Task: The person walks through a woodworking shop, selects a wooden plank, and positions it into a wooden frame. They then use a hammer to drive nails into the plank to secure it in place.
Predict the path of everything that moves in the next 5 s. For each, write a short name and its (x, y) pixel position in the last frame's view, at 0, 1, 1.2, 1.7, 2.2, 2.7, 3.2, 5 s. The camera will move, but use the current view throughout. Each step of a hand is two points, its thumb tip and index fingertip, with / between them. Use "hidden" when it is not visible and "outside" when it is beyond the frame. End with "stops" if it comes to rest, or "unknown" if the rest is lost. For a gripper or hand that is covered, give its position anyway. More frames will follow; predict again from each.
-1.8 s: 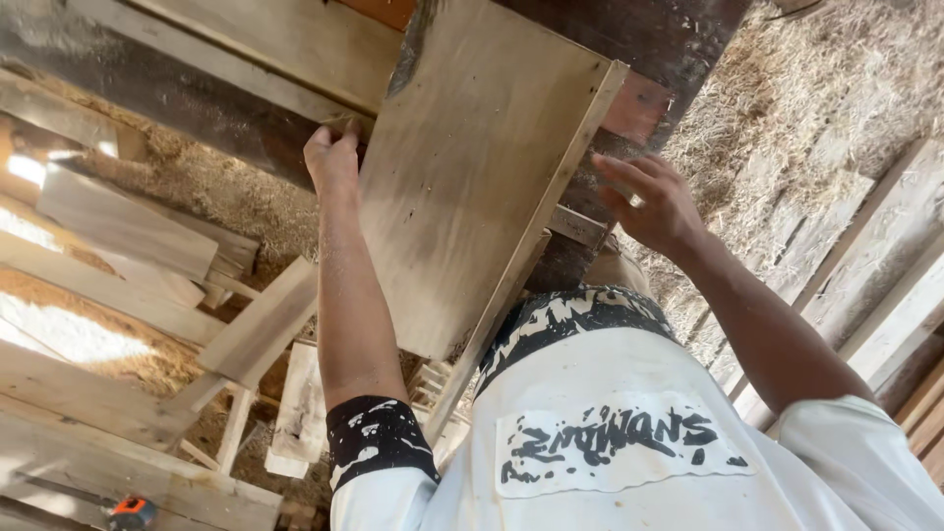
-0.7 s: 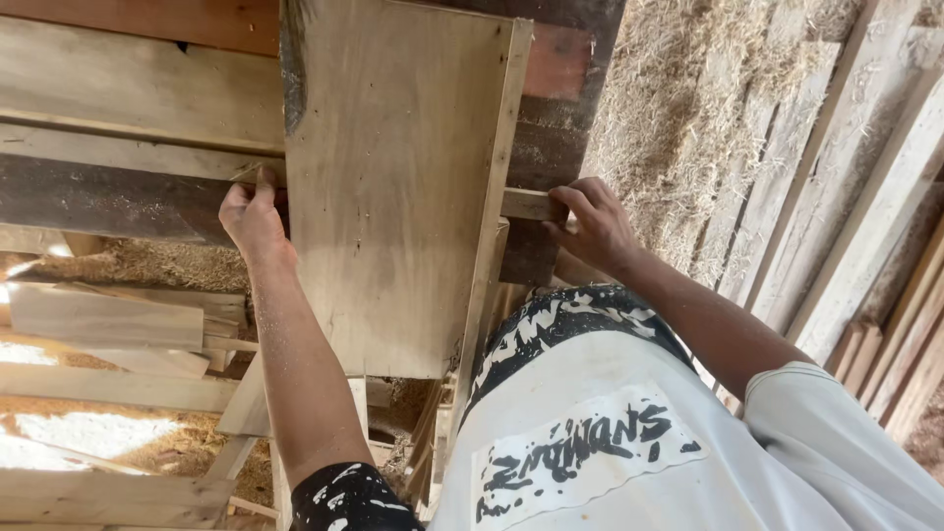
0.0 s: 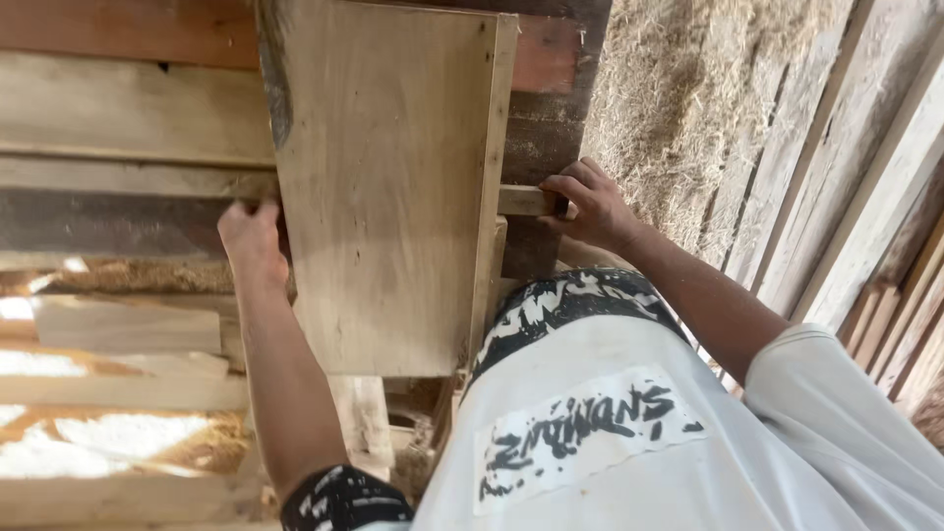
left hand: (268, 185)/(273, 192) (270, 186)/(269, 182) (267, 189)/(266, 176) (269, 184)/(273, 184) (323, 186)/(280, 190) (324, 145)/(242, 157) (303, 158)/(249, 169) outside
right hand: (542, 212)/(542, 185) (539, 212)/(540, 212) (464, 193)/(463, 192) (394, 111)/(396, 95) (396, 111)/(402, 96) (419, 110)/(400, 89) (404, 175)/(378, 113) unknown

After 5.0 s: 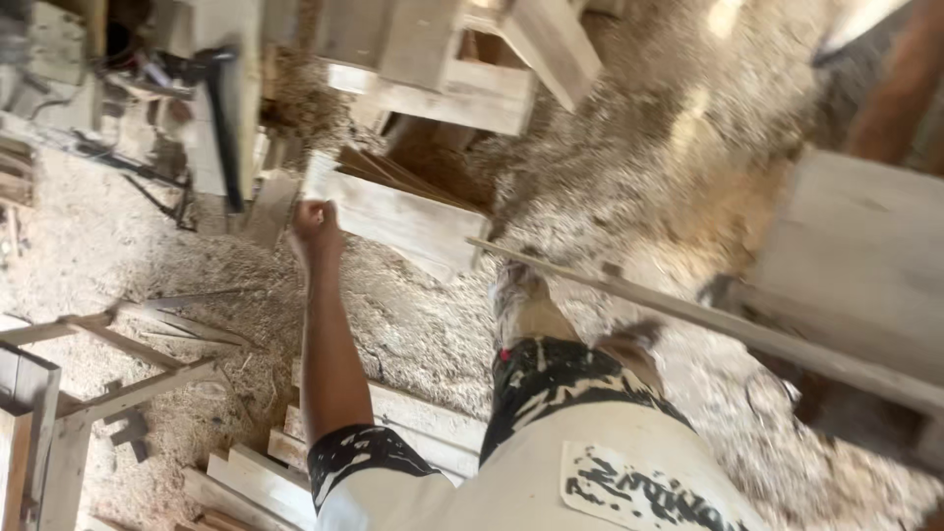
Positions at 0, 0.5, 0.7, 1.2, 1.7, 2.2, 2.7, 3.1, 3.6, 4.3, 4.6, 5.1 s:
black claw hammer: (224, 121) (225, 121) (260, 108) (404, 56) outside outside (796, 482) (801, 450) (817, 468) (819, 445) stops
left hand: (327, 194)/(322, 199) (245, 157)/(215, 169) unknown

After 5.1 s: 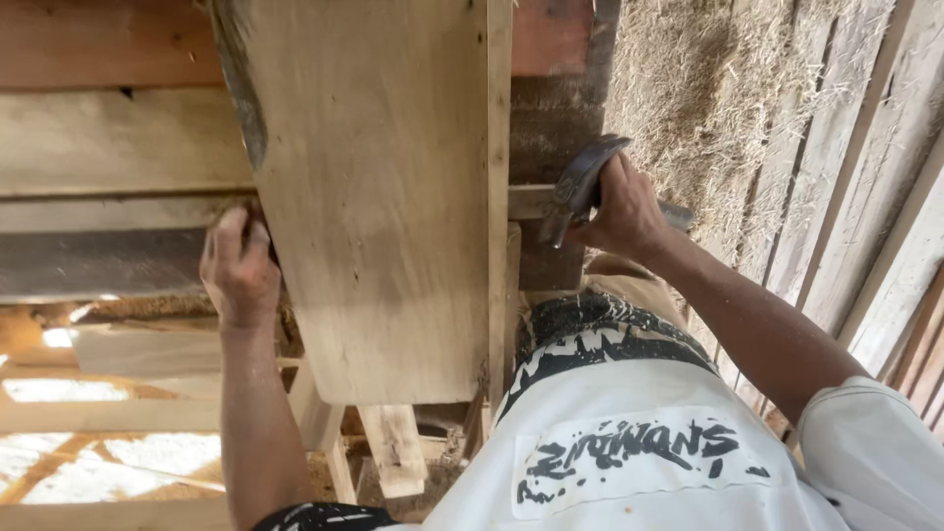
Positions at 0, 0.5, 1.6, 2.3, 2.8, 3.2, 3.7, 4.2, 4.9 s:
black claw hammer: (602, 192) (595, 189) (579, 230) (578, 232) (632, 242) (602, 215) (645, 232) (635, 238) (588, 246)
long narrow wooden strip: (214, 211) (209, 214) (189, 216) (185, 223) (193, 221) (192, 216) (197, 209) stops
left hand: (257, 218)/(261, 220) (253, 205)/(256, 210) (247, 209)/(252, 211) (235, 217)/(237, 211) (229, 221)/(236, 213) (240, 222)/(232, 212) (248, 223)/(235, 209) (252, 205)/(243, 198) (245, 208)/(240, 198)
right hand: (557, 226)/(584, 158) (547, 222)/(579, 152) (516, 291)/(508, 276) (524, 289)/(518, 279) (555, 249)/(562, 242) (545, 228)/(548, 200) (610, 246)/(611, 219) (624, 265)/(630, 244) (600, 275)/(608, 259)

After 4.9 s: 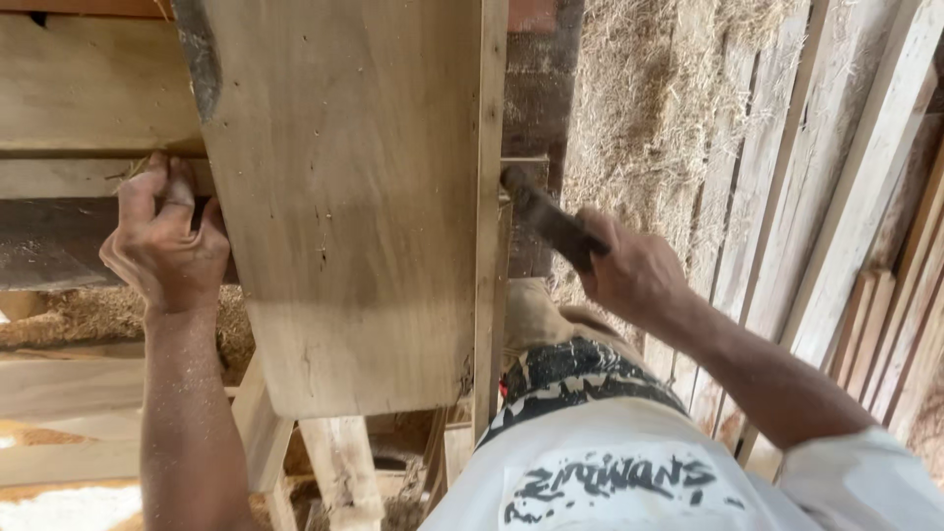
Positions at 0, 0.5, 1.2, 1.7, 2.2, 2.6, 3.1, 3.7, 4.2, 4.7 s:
black claw hammer: (572, 236) (568, 232) (574, 224) (574, 237) (566, 217) (566, 191) (608, 74) (583, 54) (573, 173) (556, 193)
left hand: (186, 189)/(181, 177) (195, 184)/(180, 171) (190, 180)/(177, 170) (192, 184)/(177, 175) (188, 177)/(186, 183) (212, 155)/(191, 148) (208, 163)/(193, 143) (216, 174)/(169, 167) (240, 182)/(155, 143) (234, 186)/(175, 144)
right hand: (585, 265)/(592, 248) (575, 274)/(589, 254) (570, 258)/(576, 237) (570, 250)/(578, 234) (576, 235)/(585, 214) (575, 224)/(586, 215) (556, 112)/(592, 79) (550, 90)/(566, 80) (547, 198)/(557, 159) (541, 181)/(538, 161)

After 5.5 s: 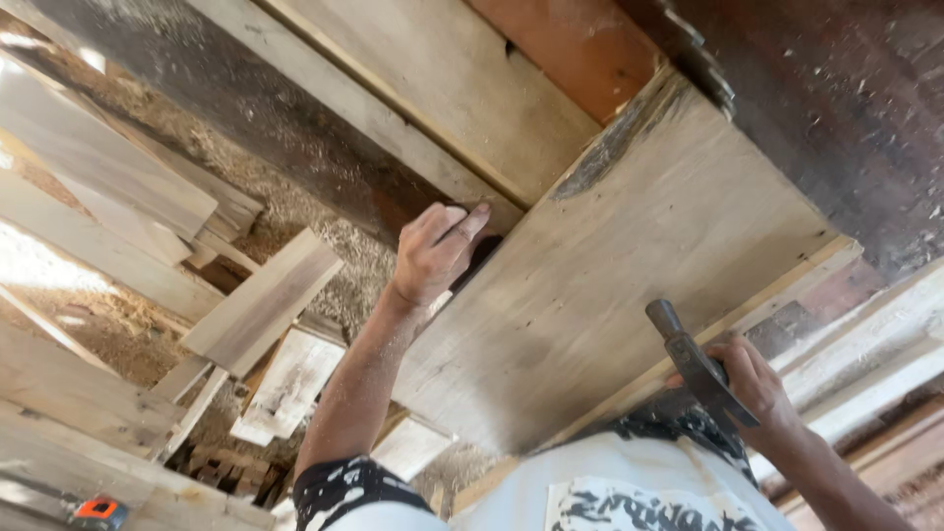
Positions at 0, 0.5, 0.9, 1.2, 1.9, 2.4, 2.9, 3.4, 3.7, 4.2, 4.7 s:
black claw hammer: (705, 376) (708, 378) (705, 372) (708, 366) (683, 356) (701, 351) (570, 288) (598, 303) (581, 255) (594, 272) (578, 236)
left hand: (483, 217)/(491, 209) (486, 219)/(474, 219) (496, 217)/(453, 223) (491, 211)/(458, 207) (474, 195)/(434, 213) (489, 201)/(449, 205) (503, 195)/(467, 196) (508, 189)/(473, 194) (505, 183)/(475, 190) (505, 186)/(470, 196) (502, 179)/(472, 192)
right hand: (696, 379)/(708, 360) (700, 375)/(713, 357) (688, 377)/(707, 361) (684, 371)/(704, 351) (674, 357)/(694, 348) (685, 365)/(699, 348) (570, 307)/(584, 275) (572, 320)/(576, 290) (572, 294)/(592, 265) (577, 300)/(593, 287) (581, 273)/(609, 255)

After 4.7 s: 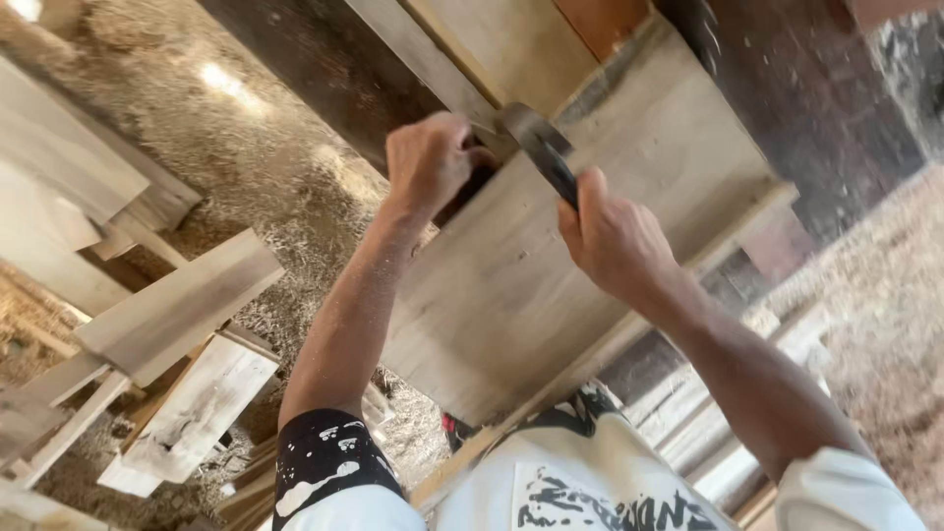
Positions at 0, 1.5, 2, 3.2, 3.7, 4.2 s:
black claw hammer: (563, 180) (762, 416) (579, 471) outside outside outside
left hand: (487, 144)/(459, 152) (282, 359)/(261, 328) (145, 438)/(159, 432) outside outside (273, 420)/(260, 428)
right hand: (565, 214)/(590, 199) (721, 398)/(733, 414) (567, 419)/(576, 438) outside outside outside

